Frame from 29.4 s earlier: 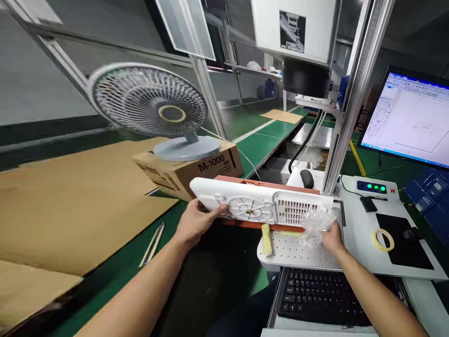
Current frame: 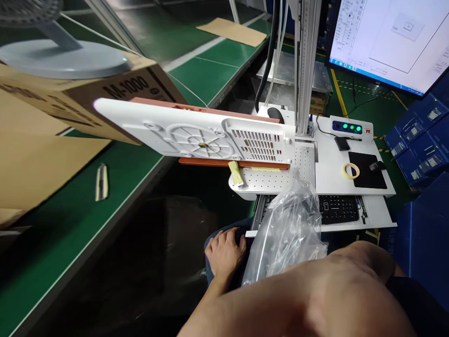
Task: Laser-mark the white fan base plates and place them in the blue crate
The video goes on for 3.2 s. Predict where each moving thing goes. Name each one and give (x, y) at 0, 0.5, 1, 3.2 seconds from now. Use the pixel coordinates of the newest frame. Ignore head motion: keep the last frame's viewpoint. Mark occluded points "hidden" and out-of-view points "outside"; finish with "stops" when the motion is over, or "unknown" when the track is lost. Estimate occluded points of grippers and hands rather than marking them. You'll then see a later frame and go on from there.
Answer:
clear plastic bag: hidden hidden (299, 235) (340, 170)

